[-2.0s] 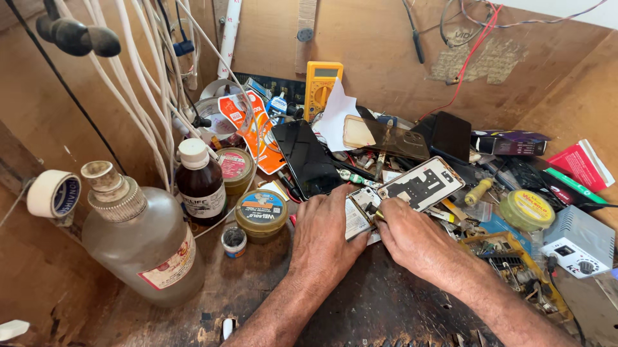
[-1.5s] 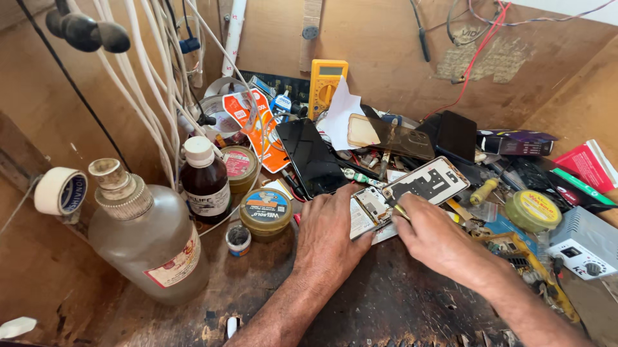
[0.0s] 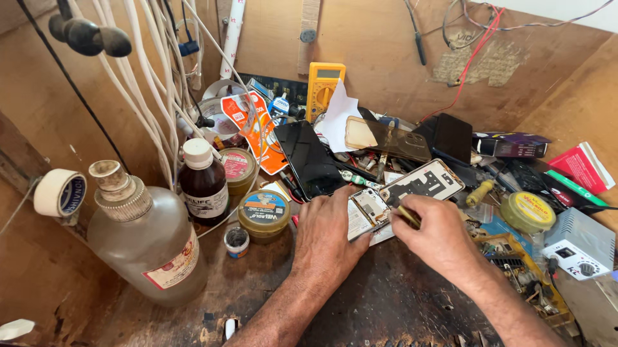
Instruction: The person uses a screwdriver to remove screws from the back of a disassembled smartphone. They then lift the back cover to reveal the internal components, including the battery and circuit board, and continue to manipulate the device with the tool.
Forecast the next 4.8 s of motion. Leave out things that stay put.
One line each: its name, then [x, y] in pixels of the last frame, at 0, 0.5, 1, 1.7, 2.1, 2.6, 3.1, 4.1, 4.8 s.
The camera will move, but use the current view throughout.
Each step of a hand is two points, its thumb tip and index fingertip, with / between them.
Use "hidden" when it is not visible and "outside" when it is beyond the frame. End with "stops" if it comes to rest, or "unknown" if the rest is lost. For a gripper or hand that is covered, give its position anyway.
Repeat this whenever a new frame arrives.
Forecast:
yellow-handled precision screwdriver: [407, 216] [403, 219] [405, 218] [403, 216] [393, 219] [414, 207] [429, 218] [416, 235] [416, 238]
right hand: [394, 217]/[404, 217] [387, 221]/[389, 219] [390, 221]/[395, 226] [389, 220]/[397, 220] [382, 225]/[386, 217] [396, 210]/[398, 208] [414, 221]/[413, 213] [399, 233]/[405, 228] [399, 236]/[403, 231]

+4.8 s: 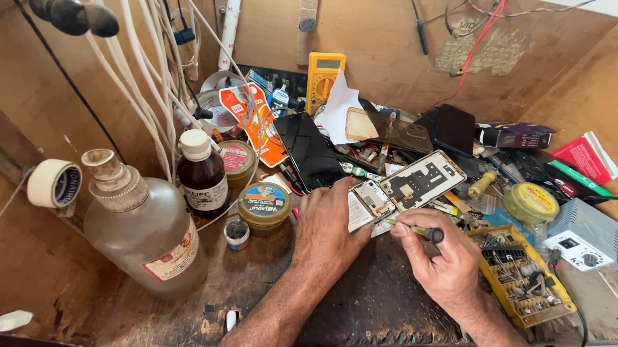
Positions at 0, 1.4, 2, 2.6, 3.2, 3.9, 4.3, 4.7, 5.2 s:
yellow-handled precision screwdriver: [418, 230] [428, 231] [392, 213] [385, 208] [386, 210] [400, 209] [397, 209] [405, 206] [388, 211]
right hand: [400, 228]/[405, 224] [412, 227]/[418, 223] [386, 223]/[388, 211] [383, 220]/[386, 212] [385, 221]/[387, 208] [390, 215]/[390, 207] [389, 215]/[386, 210] [390, 211]/[392, 208] [385, 223]/[391, 212]

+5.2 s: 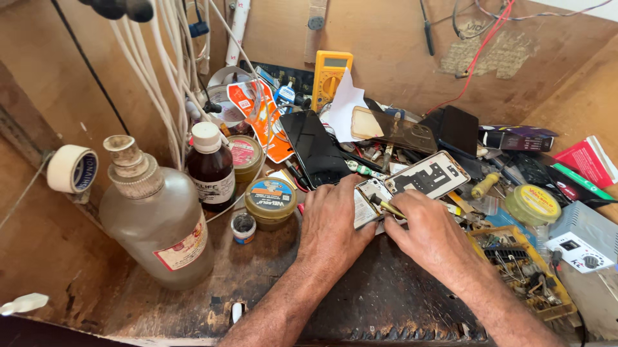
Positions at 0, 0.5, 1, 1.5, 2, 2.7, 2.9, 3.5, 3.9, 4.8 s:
yellow-handled precision screwdriver: [392, 209] [409, 202] [402, 207] [398, 206] [428, 215] [405, 207] [405, 204] [405, 203] [440, 194] [440, 219]
right hand: [389, 220]/[395, 210] [397, 207]/[399, 206] [384, 214]/[396, 213] [389, 209]/[397, 207] [413, 216]/[420, 218] [393, 212]/[391, 217] [391, 208]/[391, 217] [389, 206]/[393, 216] [427, 197]/[421, 199] [426, 221]/[420, 225]

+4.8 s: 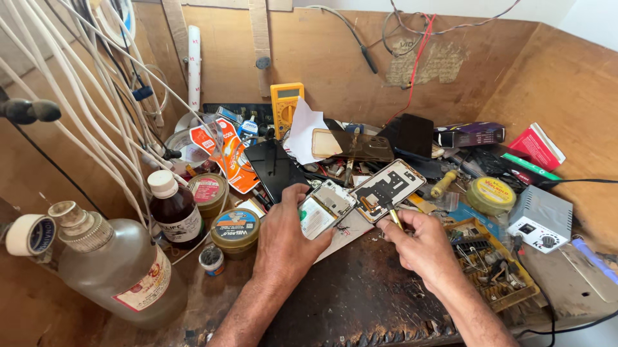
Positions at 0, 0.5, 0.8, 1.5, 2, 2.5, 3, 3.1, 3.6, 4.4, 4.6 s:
yellow-handled precision screwdriver: [396, 219] [387, 207] [394, 201] [372, 210] [389, 205] [385, 203] stops
opened smartphone with exposed battery: [320, 214] [339, 206] [342, 220] [328, 209] [330, 200] [328, 197] stops
left hand: [329, 234]/[304, 189] [352, 227]/[317, 179] [342, 219]/[323, 184] [312, 212]/[316, 189] [313, 200]/[313, 188] [312, 205]/[299, 185] stops
right hand: [383, 223]/[380, 227] [370, 194]/[368, 208] [374, 192]/[375, 202] [348, 207]/[346, 206] [366, 203]/[363, 197] [359, 204]/[361, 187] [359, 200]/[363, 185] [360, 200]/[362, 185] [362, 199]/[363, 184] stops

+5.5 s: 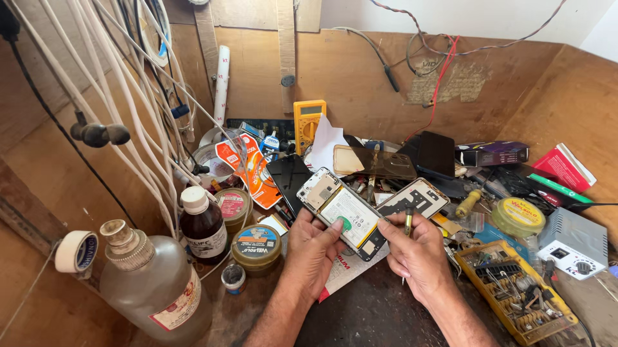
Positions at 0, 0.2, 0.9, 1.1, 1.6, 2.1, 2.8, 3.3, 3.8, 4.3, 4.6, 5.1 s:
yellow-handled precision screwdriver: [408, 227] [406, 228] [402, 230] [400, 229] [399, 230] [397, 229] [399, 230] [403, 228] [421, 234] [438, 229] [439, 225] [444, 235]
opened smartphone with exposed battery: [343, 213] [342, 214] [349, 222] [348, 222] [347, 222] [346, 223] [347, 220] [348, 218] [361, 216] [370, 208] [375, 205] [380, 206]
left hand: [339, 221]/[331, 202] [340, 221]/[331, 201] [346, 226]/[341, 204] [345, 224]/[339, 205] [342, 215]/[339, 207] [339, 214]/[339, 206] [343, 229]/[336, 203] [340, 223]/[334, 202] [339, 211]/[348, 196] [340, 194]/[364, 201] [345, 192]/[367, 199] [349, 193]/[370, 196]
right hand: [385, 226]/[388, 224] [382, 227]/[385, 226] [373, 229]/[379, 229] [373, 228]/[378, 230] [372, 229]/[379, 230] [375, 227]/[378, 231] [379, 225]/[377, 225] [395, 215]/[378, 215] [396, 235]/[382, 218] [396, 217]/[390, 207] [398, 215]/[392, 204] [401, 226]/[400, 210]

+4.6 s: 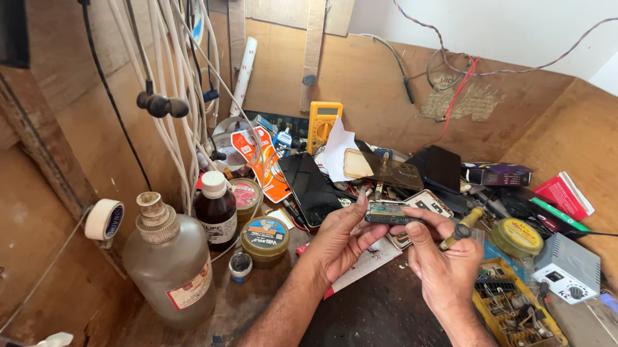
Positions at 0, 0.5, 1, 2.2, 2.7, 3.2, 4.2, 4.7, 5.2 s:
yellow-handled precision screwdriver: [452, 239] [456, 249] [466, 246] [487, 212] [481, 218] [459, 233] [437, 243] stops
opened smartphone with exposed battery: [389, 212] [394, 214] [403, 213] [420, 183] [417, 190] [397, 184] [381, 198] stops
left hand: [361, 196]/[380, 206] [366, 198]/[384, 203] [371, 194]/[395, 209] [390, 173]/[426, 181] [386, 180]/[413, 180] [373, 175]/[404, 170] [385, 196]/[389, 183] stops
right hand: [413, 224]/[407, 213] [414, 235]/[414, 220] [432, 228]/[427, 218] [452, 194]/[443, 187] [441, 202]/[435, 190] [420, 222]/[418, 212] [406, 228]/[399, 225] stops

